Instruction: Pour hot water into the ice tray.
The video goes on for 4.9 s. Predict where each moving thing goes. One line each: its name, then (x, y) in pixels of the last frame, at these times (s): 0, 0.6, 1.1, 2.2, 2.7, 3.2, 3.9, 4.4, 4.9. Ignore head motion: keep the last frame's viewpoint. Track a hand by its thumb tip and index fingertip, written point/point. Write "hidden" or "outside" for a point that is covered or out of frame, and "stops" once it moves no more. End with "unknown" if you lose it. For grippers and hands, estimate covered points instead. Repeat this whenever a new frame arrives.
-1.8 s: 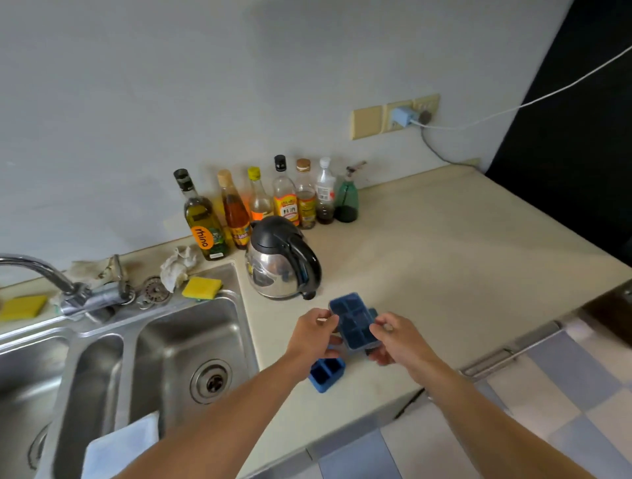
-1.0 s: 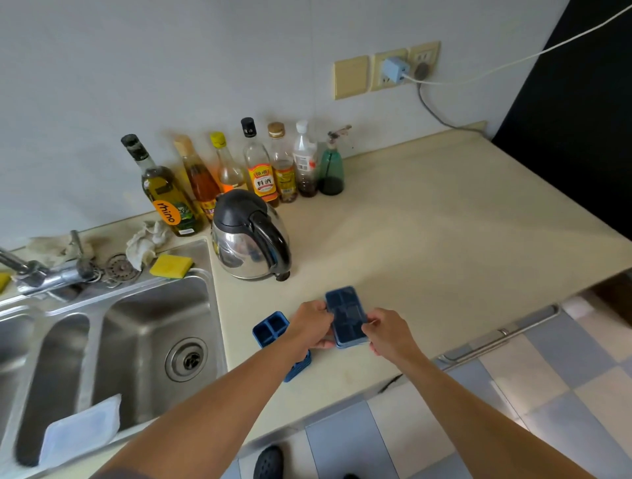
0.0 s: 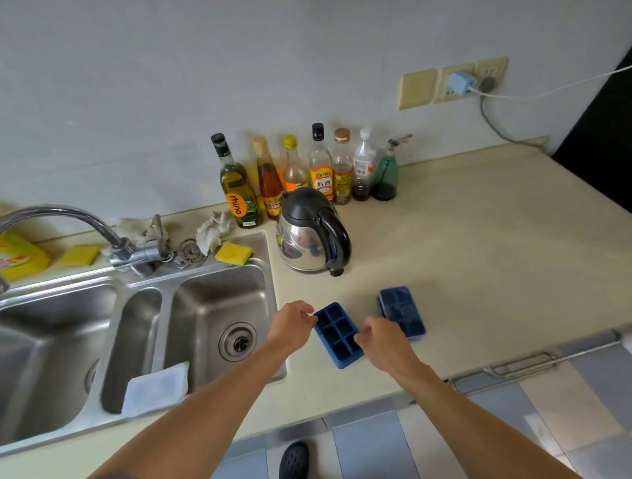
blue six-cell ice tray: (339, 334) (344, 334) (342, 316) (234, 337) stops
steel kettle with black handle: (310, 232) (310, 232) (310, 232) (310, 232) (310, 232) (310, 232) (309, 231) (299, 238) (259, 288)
left hand: (312, 316)/(312, 312) (311, 317)/(318, 317) (314, 299)/(313, 307) (210, 332)/(213, 333) (217, 334)/(219, 340) (219, 298)/(218, 300) (262, 274)/(267, 280) (253, 280)/(259, 286) (215, 289)/(227, 290)
right hand: (357, 332)/(364, 335) (369, 339)/(366, 346) (364, 310)/(363, 315) (244, 334)/(238, 328) (245, 342)/(233, 328) (249, 273)/(258, 268) (332, 206)/(328, 234) (314, 219)/(309, 252) (259, 270)/(255, 305)

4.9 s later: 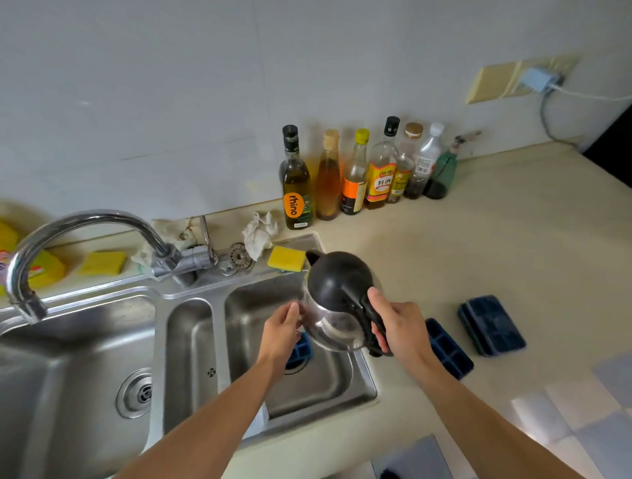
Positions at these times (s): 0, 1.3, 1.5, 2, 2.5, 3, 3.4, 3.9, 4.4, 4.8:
steel kettle with black handle: (341, 301) (342, 369) (340, 369) (336, 370) (336, 370) (337, 372) (341, 377) (344, 383) (356, 384) (363, 383)
left hand: (294, 305)/(307, 305) (290, 384)/(313, 393) (287, 383)/(311, 393) (284, 383)/(310, 395) (284, 384)/(310, 394) (285, 387)/(311, 394) (286, 393)/(311, 396) (289, 401)/(311, 399) (299, 398)/(325, 402) (308, 395)/(330, 396)
right hand: (369, 288)/(376, 330) (352, 341)/(373, 383) (345, 338)/(369, 383) (336, 334)/(358, 378) (331, 331)/(354, 376) (334, 332)/(358, 378) (335, 338)/(362, 386) (340, 345)/(368, 393) (356, 345)/(380, 393) (368, 344)/(391, 393)

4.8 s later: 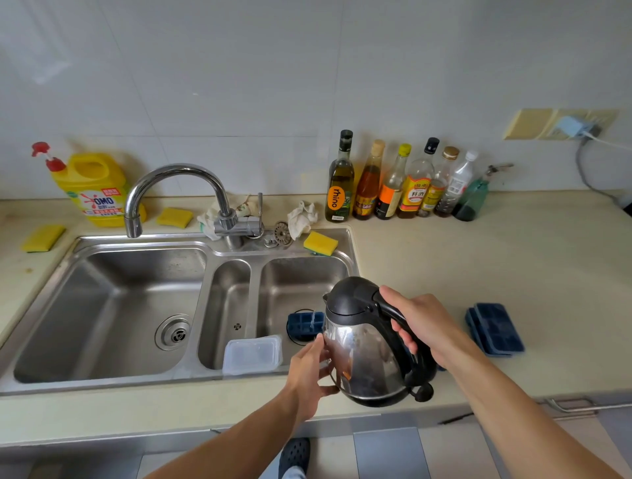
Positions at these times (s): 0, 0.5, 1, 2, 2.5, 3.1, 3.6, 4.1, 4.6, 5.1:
steel kettle with black handle: (369, 341) (374, 338) (373, 332) (368, 329) (370, 332) (364, 328) (364, 305) (390, 263) (407, 244) (409, 242)
left hand: (322, 338)/(339, 346) (327, 335)/(344, 345) (325, 328)/(342, 339) (320, 327)/(335, 337) (322, 329)/(337, 338) (316, 326)/(331, 336) (320, 289)/(328, 297) (365, 240)/(371, 232) (390, 230)/(389, 219) (348, 262)/(346, 266)
right hand: (381, 289)/(392, 328) (386, 285)/(396, 324) (385, 277)/(397, 316) (378, 275)/(390, 313) (380, 276)/(390, 314) (372, 274)/(384, 311) (389, 258)/(390, 296) (421, 229)/(411, 259) (432, 224)/(420, 248) (408, 227)/(412, 240)

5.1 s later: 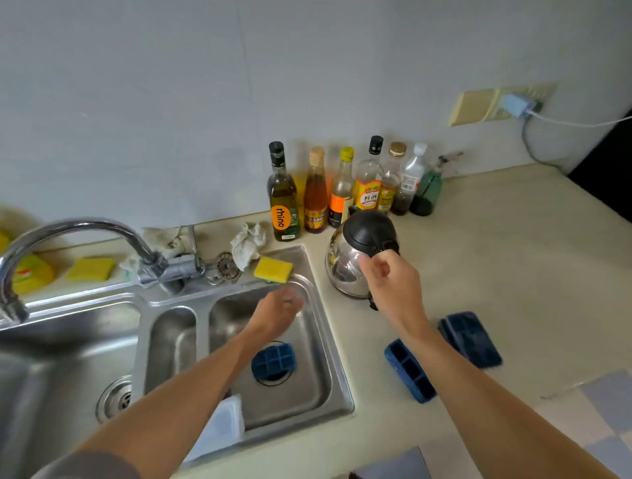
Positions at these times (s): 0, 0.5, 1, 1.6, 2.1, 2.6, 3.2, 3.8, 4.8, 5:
blue six-cell ice tray: (274, 360) (274, 360) (274, 360) (274, 360) (274, 360) (274, 360) (274, 360) (273, 362) (273, 341) (275, 330)
clear plastic tray lid: (219, 427) (219, 427) (215, 419) (273, 360) (275, 365) (279, 369) (279, 370) (280, 371) (278, 340) (280, 327)
left hand: (301, 300)/(301, 304) (175, 426)/(173, 425) (165, 427)/(166, 421) (243, 364)/(244, 354) (252, 368)/(253, 361) (250, 368)/(254, 369) (251, 371)/(254, 371) (252, 370)/(255, 370) (258, 305)/(263, 331) (256, 299)/(258, 314)
right hand: (360, 257)/(367, 271) (251, 401)/(260, 412) (226, 430)/(241, 437) (281, 354)/(288, 352) (288, 363)/(284, 364) (295, 356)/(295, 358) (294, 359)/(294, 363) (294, 361)/(293, 367) (292, 346)/(296, 361) (287, 301)/(309, 329)

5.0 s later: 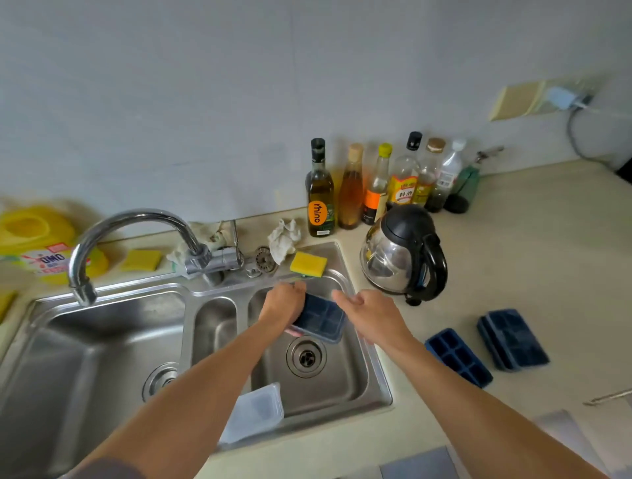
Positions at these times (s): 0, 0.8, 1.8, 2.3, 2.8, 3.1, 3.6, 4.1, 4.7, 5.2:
blue six-cell ice tray: (318, 318) (308, 287) (335, 296) (318, 264) (317, 259) (328, 282) (299, 275) (299, 253) (323, 271) (464, 298)
clear plastic tray lid: (319, 317) (309, 286) (334, 295) (317, 263) (317, 258) (328, 282) (299, 274) (299, 252) (323, 270) (463, 296)
left hand: (298, 288)/(299, 303) (306, 242)/(303, 268) (315, 248)/(321, 274) (296, 228)/(304, 252) (297, 233)/(305, 257) (311, 252)/(316, 279) (285, 247)/(289, 272) (291, 235)/(291, 230) (320, 250)/(317, 249) (449, 269)/(452, 280)
right hand: (332, 289)/(353, 317) (312, 250)/(323, 280) (331, 242)/(332, 266) (323, 248)/(321, 273) (324, 245)/(322, 269) (325, 229)/(327, 262) (299, 244)/(301, 268) (307, 266)/(301, 256) (332, 287)/(325, 279) (487, 307)/(476, 305)

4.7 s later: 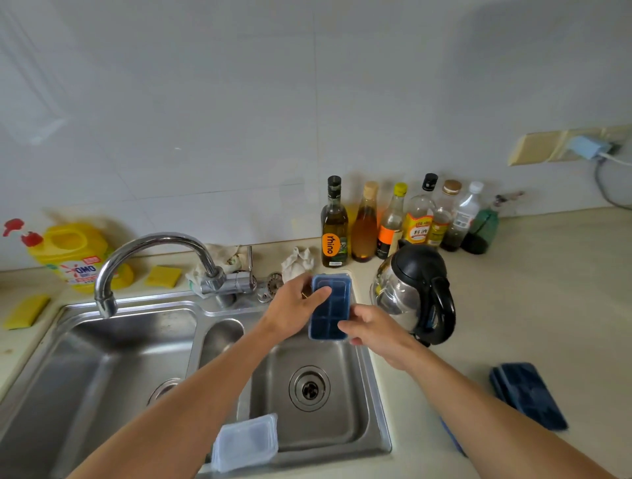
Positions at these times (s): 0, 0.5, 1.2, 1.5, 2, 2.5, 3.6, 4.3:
blue six-cell ice tray: (330, 307) (451, 341) (517, 386) (511, 385) (514, 383) (523, 389) stops
blue six-cell ice tray: (452, 438) (452, 438) (452, 438) (452, 438) (452, 438) (469, 417) (471, 417) (456, 392)
clear plastic tray lid: (330, 306) (451, 340) (518, 385) (511, 384) (514, 382) (523, 388) stops
left hand: (328, 286)/(325, 285) (457, 317)/(461, 329) (541, 405)/(533, 400) (534, 404)/(533, 399) (516, 391)/(508, 382) (442, 394)/(428, 377) (432, 392)/(440, 390) (422, 378)/(420, 383)
right hand: (338, 324)/(331, 315) (497, 361)/(486, 358) (574, 411)/(557, 409) (578, 411)/(552, 400) (578, 398)/(574, 385) (493, 429)/(492, 425) (496, 430)/(499, 429) (481, 384)/(489, 391)

